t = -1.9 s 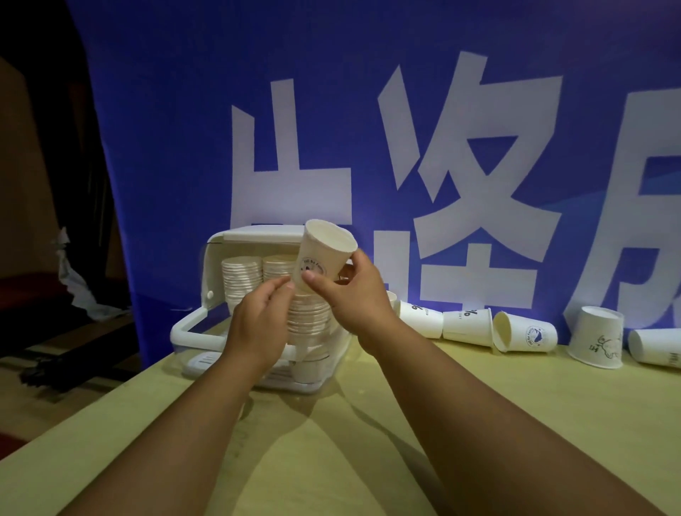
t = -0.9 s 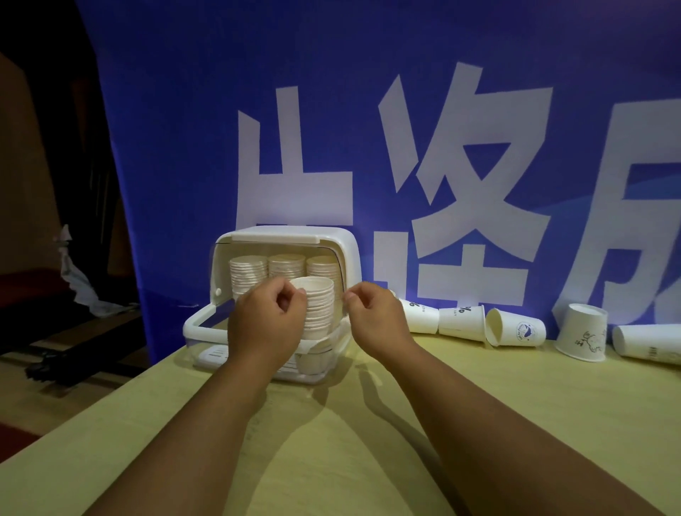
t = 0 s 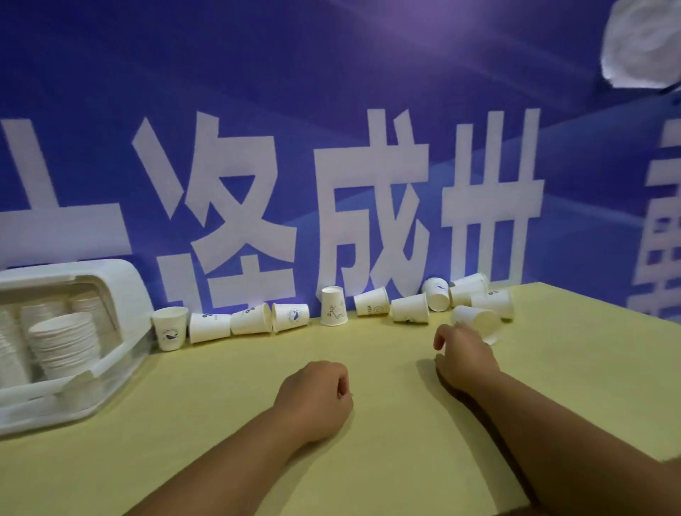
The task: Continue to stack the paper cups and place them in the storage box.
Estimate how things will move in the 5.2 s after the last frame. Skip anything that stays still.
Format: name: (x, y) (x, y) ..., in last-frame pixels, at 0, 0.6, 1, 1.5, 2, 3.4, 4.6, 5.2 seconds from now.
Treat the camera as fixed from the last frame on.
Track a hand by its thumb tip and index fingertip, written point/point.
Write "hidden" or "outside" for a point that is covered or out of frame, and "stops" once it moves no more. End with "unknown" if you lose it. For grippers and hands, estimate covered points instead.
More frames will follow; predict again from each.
stack of white paper cups: (68, 356) (68, 356) (68, 356) (68, 356) (68, 356) (68, 356) (38, 356) (4, 352)
paper cup with dark print: (410, 310) (410, 310) (416, 315) (377, 322) (211, 320) (53, 322) hidden hidden
paper cup with HELLO print: (476, 322) (476, 322) (469, 311) (444, 312) (275, 312) (52, 279) hidden hidden
left hand: (347, 389)/(344, 395) (412, 332)/(407, 294) (412, 326)/(412, 303) (382, 338)/(366, 313) (223, 337)/(192, 293) (14, 319)/(37, 305) (35, 360)/(27, 325) outside
right hand: (438, 355)/(436, 347) (455, 330)/(488, 298) (456, 318)/(482, 310) (431, 307)/(450, 288) (269, 301)/(291, 283) (42, 282)/(86, 254) (52, 354)/(51, 330) (18, 354)/(16, 346)

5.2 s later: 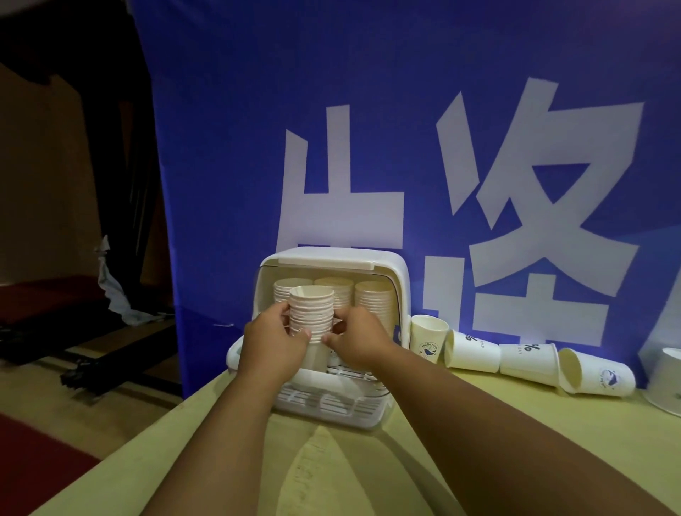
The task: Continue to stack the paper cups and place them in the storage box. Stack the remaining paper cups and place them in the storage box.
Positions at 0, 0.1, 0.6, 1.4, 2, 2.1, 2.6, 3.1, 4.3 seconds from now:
white printed paper cup: outside outside outside outside outside outside outside outside (631, 375)
paper cup with percent sign: outside outside outside outside outside outside outside outside (537, 349)
left hand: (307, 331)/(296, 304) (306, 330)/(292, 298) (355, 352)/(349, 368) outside outside outside outside outside (561, 386)/(513, 323)
right hand: (321, 335)/(317, 325) (322, 337)/(318, 326) (380, 343)/(375, 347) outside outside outside outside outside (602, 353)/(655, 312)

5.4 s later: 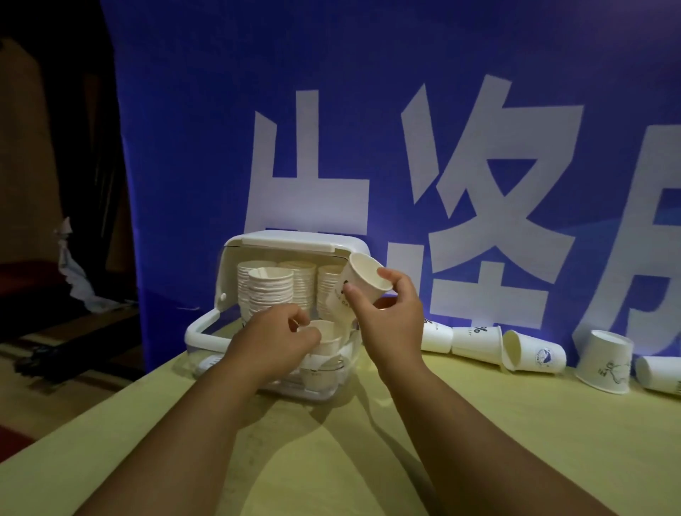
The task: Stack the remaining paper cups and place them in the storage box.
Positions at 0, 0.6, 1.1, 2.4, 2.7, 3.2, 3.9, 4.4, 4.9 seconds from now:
white printed paper cup: (359, 285) (322, 333) hidden hidden hidden hidden hidden hidden hidden
paper cup with percent sign: (322, 346) (321, 364) hidden hidden hidden hidden hidden hidden hidden
left hand: (317, 333)/(313, 325) (303, 309)/(309, 319) (337, 315)/(335, 326) outside outside outside outside outside outside/(649, 361)
right hand: (348, 283)/(379, 267) (337, 312)/(340, 308) (379, 318)/(375, 321) outside outside outside outside outside outside

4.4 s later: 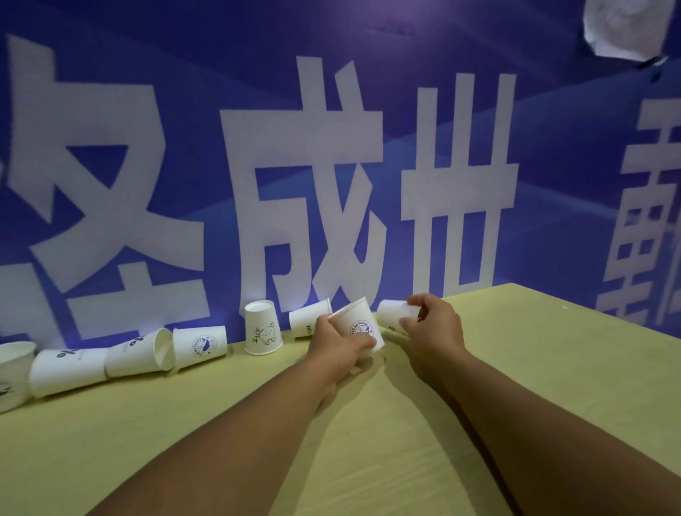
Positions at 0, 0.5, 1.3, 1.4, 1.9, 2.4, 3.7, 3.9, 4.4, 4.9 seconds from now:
paper cup with blue whale logo: (356, 327) (228, 349) outside outside outside hidden hidden hidden hidden hidden
paper cup with black lettering: (398, 315) (303, 327) outside outside outside outside outside outside hidden hidden
left hand: (374, 338)/(344, 320) (250, 370)/(218, 334) outside outside outside outside (10, 463)/(13, 449) (135, 414)/(136, 394) (267, 356)/(258, 299) (269, 344)/(253, 317)
right hand: (403, 320)/(410, 298) (318, 328)/(341, 297) outside outside outside outside (163, 380)/(160, 378) (243, 378)/(255, 347) (292, 331)/(314, 312) (309, 324)/(313, 320)

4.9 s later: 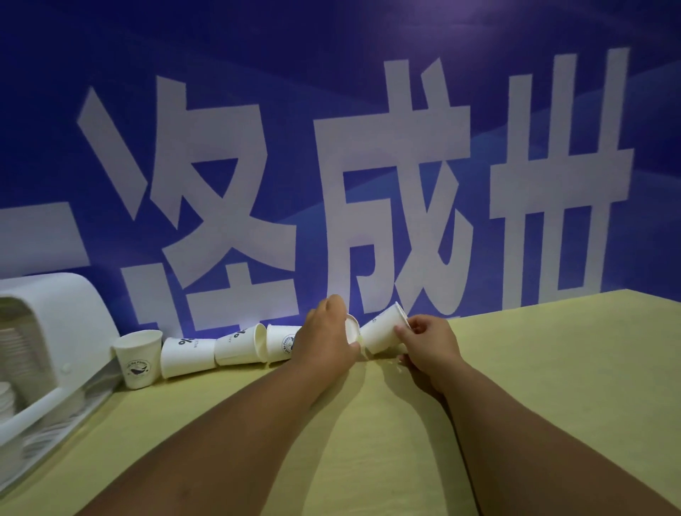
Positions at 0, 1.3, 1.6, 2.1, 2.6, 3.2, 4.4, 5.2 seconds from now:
paper cup with cartoon animal: (345, 330) outside outside outside hidden hidden hidden hidden
paper cup with HELLO smiley: (385, 329) (112, 302) (46, 302) outside outside stops
paper cup with blue whale logo: (284, 343) (284, 343) (284, 343) (284, 343) (284, 343) (284, 343) (259, 354) (283, 329)
paper cup with percent sign: (240, 346) (240, 346) (240, 346) (240, 346) (240, 346) (240, 346) (240, 343) (203, 341)
left hand: (358, 343)/(343, 315) outside outside outside outside outside (220, 369)/(223, 312) (210, 362)/(178, 332)
right hand: (397, 325)/(401, 321) (110, 289)/(121, 310) (44, 291)/(54, 305) outside outside (6, 380)/(14, 377) (247, 365)/(271, 342) (241, 359)/(268, 341)

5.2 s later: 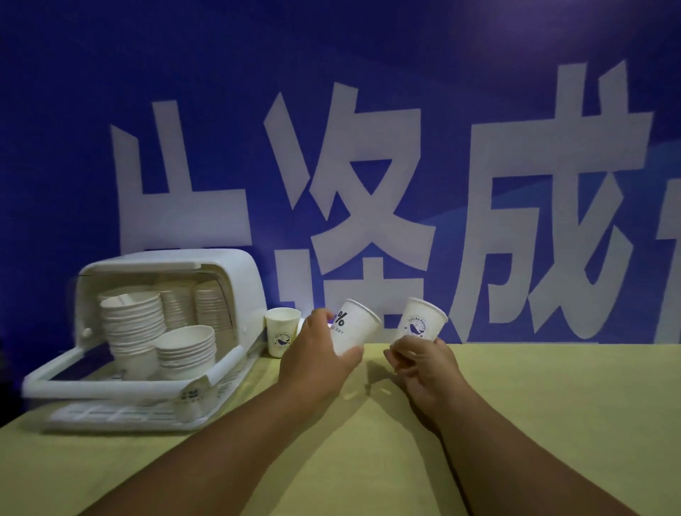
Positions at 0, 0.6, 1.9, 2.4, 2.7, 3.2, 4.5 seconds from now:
paper cup with blue whale logo: (419, 326) (317, 302) (209, 282) (184, 329) stops
paper cup with percent sign: (350, 326) (201, 292) (188, 335) hidden hidden hidden hidden
paper cup with percent sign: (308, 337) (308, 337) (308, 337) (308, 337) (308, 337) hidden (330, 336)
paper cup with blue whale logo: (282, 332) (282, 332) (282, 332) (282, 332) (282, 332) (282, 332) (295, 312)
left hand: (361, 345)/(334, 313) (219, 304)/(166, 247) (162, 329)/(169, 318) (146, 312)/(159, 300) (161, 324)/(174, 322) (235, 320)/(250, 323) (295, 331)/(296, 320)
right hand: (390, 348)/(408, 335) (292, 320)/(320, 295) (175, 299)/(223, 267) (191, 304)/(208, 290) (201, 319)/(202, 313) (286, 332)/(281, 335) (324, 358)/(346, 334)

